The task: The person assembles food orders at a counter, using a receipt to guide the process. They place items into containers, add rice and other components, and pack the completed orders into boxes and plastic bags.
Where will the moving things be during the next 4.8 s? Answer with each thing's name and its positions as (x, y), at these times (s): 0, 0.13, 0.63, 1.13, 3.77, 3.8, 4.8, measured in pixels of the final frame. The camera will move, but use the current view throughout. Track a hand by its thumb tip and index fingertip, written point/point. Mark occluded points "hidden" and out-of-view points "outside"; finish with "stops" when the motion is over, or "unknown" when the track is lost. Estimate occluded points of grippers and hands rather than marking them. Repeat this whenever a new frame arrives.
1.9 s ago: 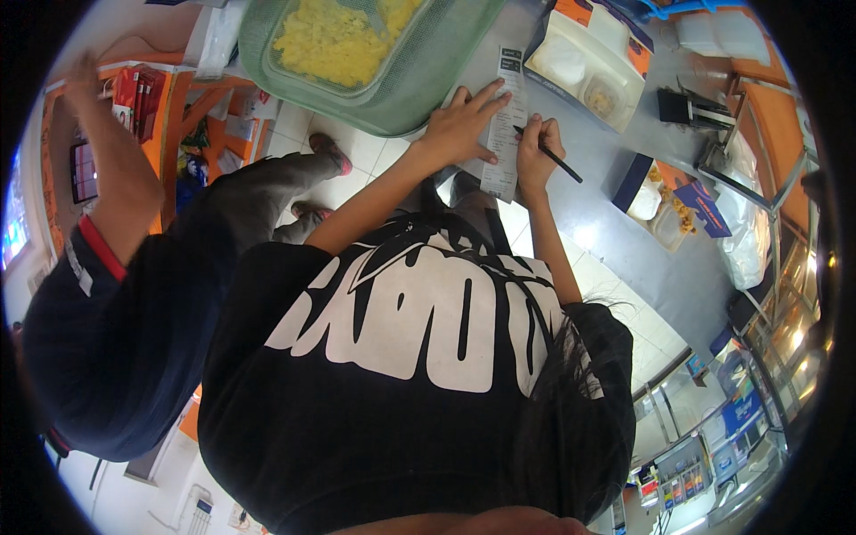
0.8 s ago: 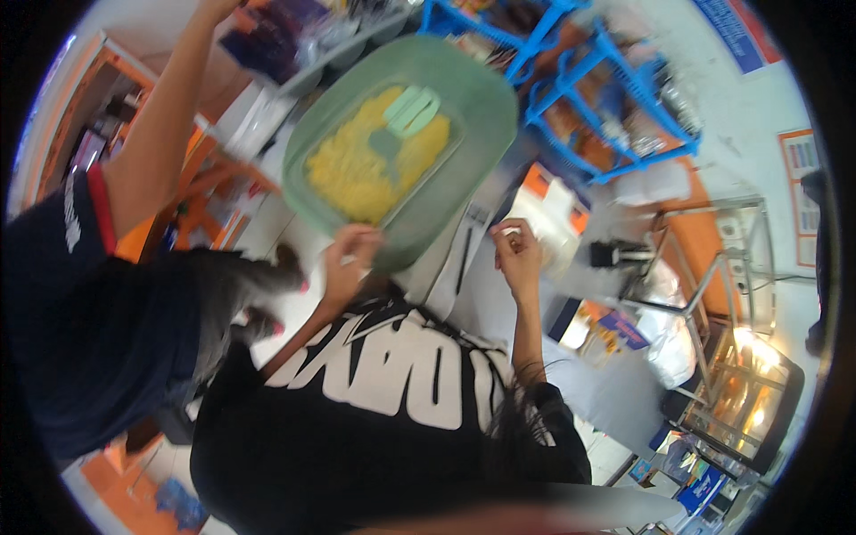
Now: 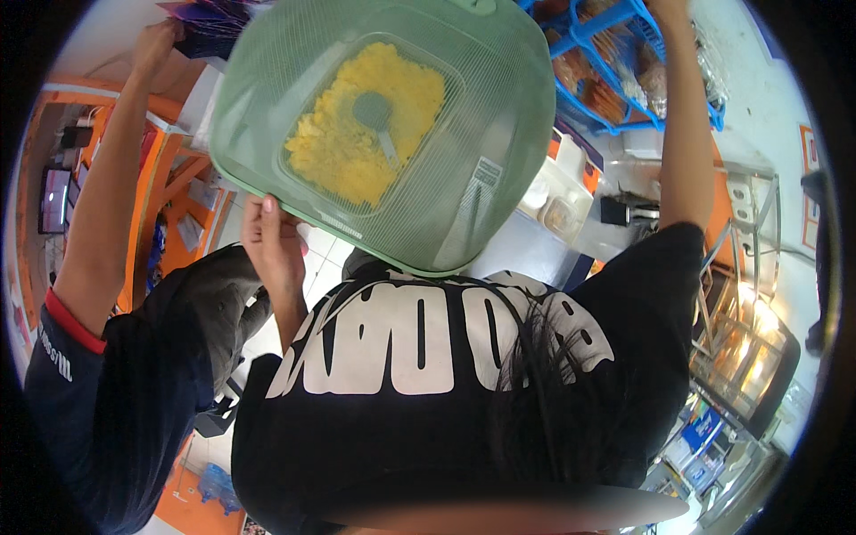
green mesh food cover: (385, 131) (392, 123) (575, 59) (539, 17) (511, 59) (516, 62) (491, 64)
gray measuring scoop: (374, 115) (374, 115) (374, 115) (375, 110) (397, 163) (410, 167) (541, 191)
small green sauce packet: hidden (636, 42) (552, 172) hidden (561, 179) stops
left hand: (261, 201)/(276, 191) (242, 161)/(260, 142) unknown
right hand: outside (679, 73)/(667, 57) (575, 179)/(574, 170) (380, 141)/(390, 121) (437, 177)/(420, 189) (450, 183)/(432, 193) (558, 215)/(542, 209)

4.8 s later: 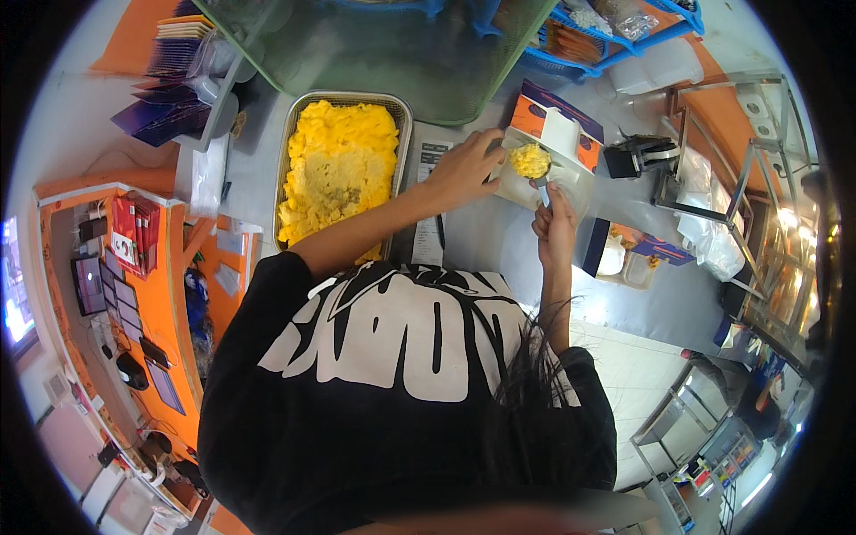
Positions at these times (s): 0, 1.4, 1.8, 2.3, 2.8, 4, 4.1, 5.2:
black pen: (440, 227) (440, 227) (440, 227) (440, 227) (440, 227) (442, 196) (442, 197) (479, 243)
green mesh food cover: (381, 47) (381, 47) (381, 47) (381, 47) (389, 81) (322, 143) (324, 142) (321, 164)
gray measuring scoop: (531, 163) (509, 168) (520, 147) (436, 155) (336, 118) stops
white paper receipt: (429, 214) (429, 214) (429, 214) (429, 214) (429, 214) (429, 214) (429, 214) (451, 210)
left hand: (499, 178)/(503, 159) (492, 183)/(487, 161) (494, 182)/(486, 160) (409, 183)/(409, 158) (275, 257)/(314, 247) (233, 226)/(246, 203) (244, 227)/(256, 211) (447, 248)/(446, 202)
right hand: (554, 186)/(535, 184) (516, 193)/(517, 202) (525, 170)/(528, 177) (453, 190)/(457, 189) (520, 8)/outside (445, 227)/(457, 219) (445, 226)/(457, 219) (455, 216)/(462, 218)

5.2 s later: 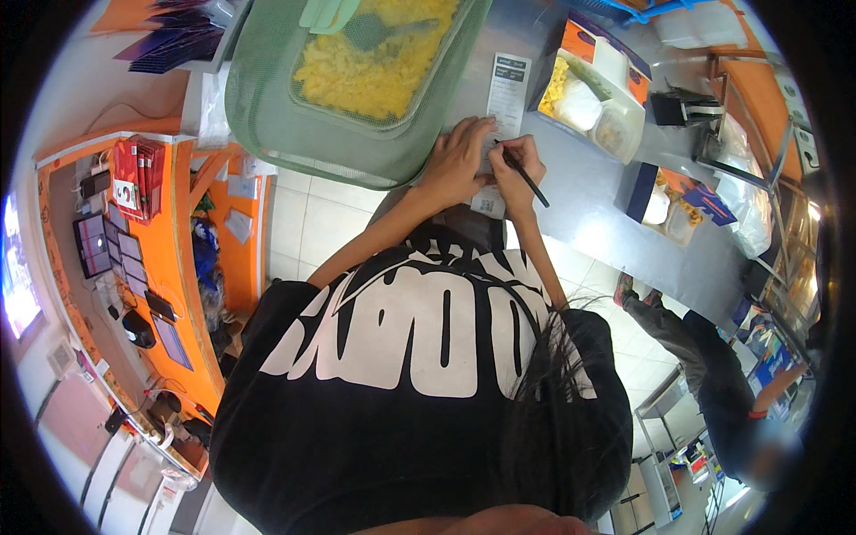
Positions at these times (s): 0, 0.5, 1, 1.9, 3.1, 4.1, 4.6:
black pen: (523, 174) (524, 183) (525, 185) (544, 172) (531, 176) hidden (751, 108)
left hand: (487, 178)/(490, 125) (489, 179)/(490, 128) (489, 180)/(492, 127) (498, 168)/(495, 118) (495, 189)/(493, 123) stops
right hand: (498, 143)/(505, 146) (499, 150)/(509, 155) (497, 153)/(506, 155) (519, 144)/(525, 144) (508, 142)/(518, 149) unknown

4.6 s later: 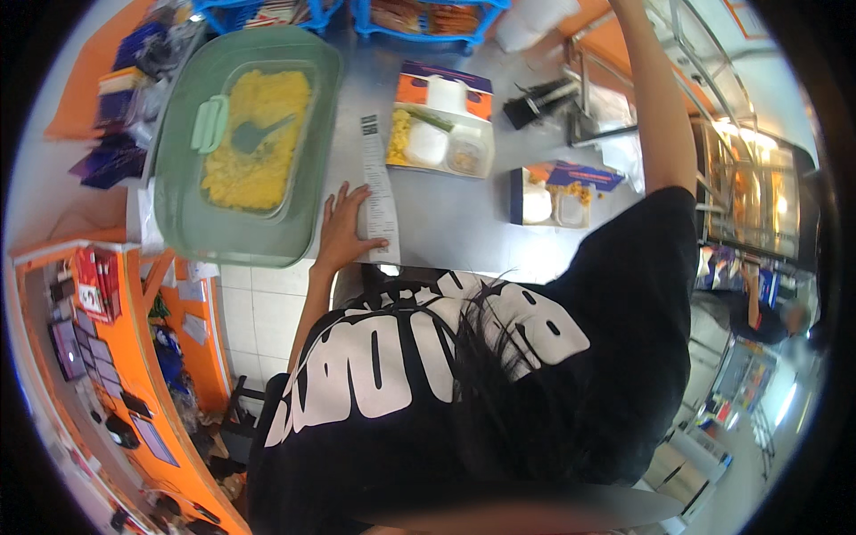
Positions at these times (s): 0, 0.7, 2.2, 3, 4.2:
black pen: (579, 52) (550, 196) hidden (463, 229) (424, 239)
right hand: outside (547, 198)/(544, 186) (525, 202)/(571, 188) (474, 201)/(450, 207) (391, 220)/(404, 222)

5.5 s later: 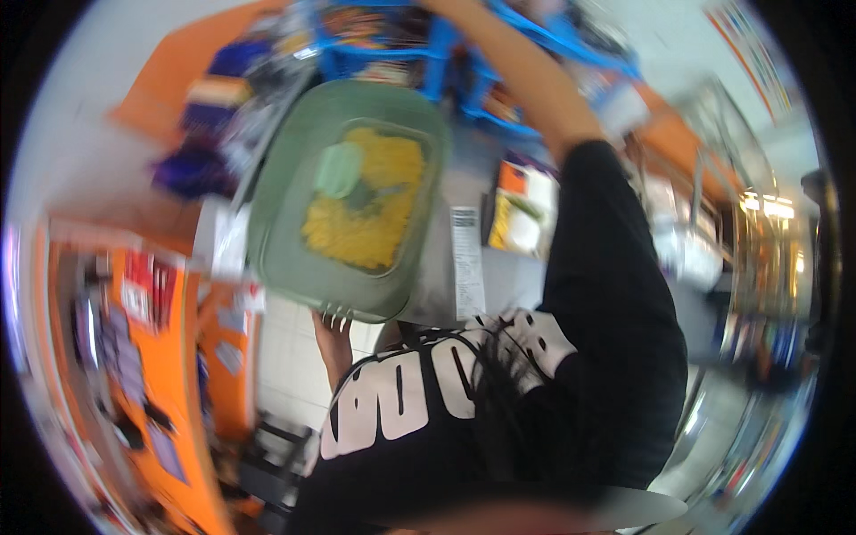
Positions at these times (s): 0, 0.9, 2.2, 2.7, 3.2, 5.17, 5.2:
green mesh food cover: (348, 198) (353, 195) (395, 97) (395, 82) (389, 73) (380, 208) (380, 208)
gray measuring scoop: (361, 198) (361, 198) (355, 197) (354, 203) (352, 208) (633, 295) (633, 294)
small green sauce packet: hidden (462, 73) hidden hidden hidden (605, 264) (605, 264)
left hand: (312, 309)/(325, 298) (281, 309)/(295, 297) (287, 155)/(302, 148) (302, 147)/(309, 134) (263, 110)/(289, 100) (322, 321)/(323, 305) (324, 322)/(324, 310)
right hand: outside (517, 103)/(519, 95) (382, 199)/(374, 182) (367, 172)/(366, 166) (386, 209)/(383, 206) (628, 316)/(627, 307) (627, 315)/(627, 306)

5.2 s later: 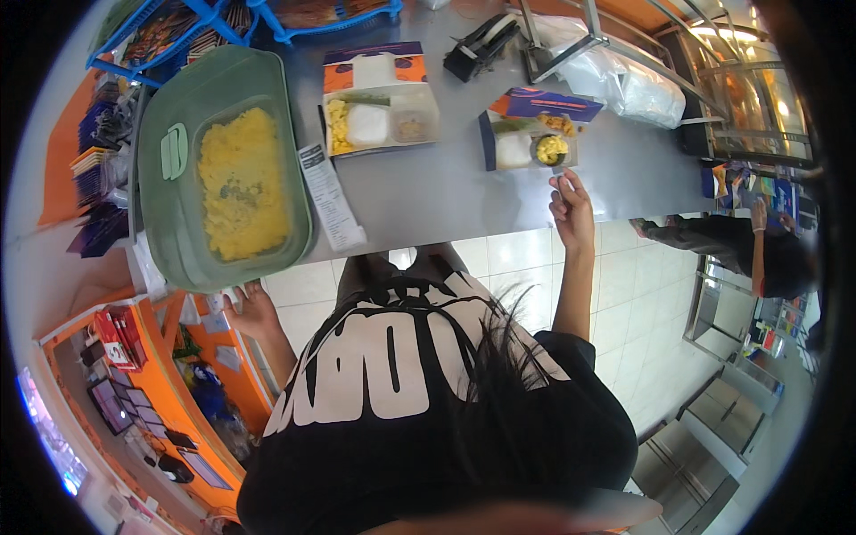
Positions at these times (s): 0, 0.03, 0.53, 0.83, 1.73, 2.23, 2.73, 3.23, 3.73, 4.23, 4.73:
green mesh food cover: (225, 171) (225, 171) (225, 171) (225, 171) (225, 171) (225, 171) (225, 171) (210, 181) (226, 169) stops
gray measuring scoop: (551, 151) (551, 150) (592, 142) (584, 144) (517, 140) (536, 136) (348, 260) (238, 183) stops
left hand: (232, 297)/(235, 280) (235, 297)/(238, 284) (505, 160)/(507, 138) (516, 157)/(489, 134) (492, 155)/(486, 128) (500, 148)/(488, 123) (256, 291)/(265, 274) (218, 297)/(219, 277) (268, 292)/(278, 298) (496, 136)/(470, 108) (495, 99)/(478, 75)
right hand: (563, 181)/(561, 170) (563, 180)/(560, 169) (602, 165)/(596, 155) (595, 166)/(588, 157) (532, 155)/(536, 150) (551, 151)/(552, 158) (370, 232)/(366, 238) (305, 247)/(305, 243) (501, 191)/(490, 190) (559, 142)/(558, 133) (565, 103)/(565, 91)

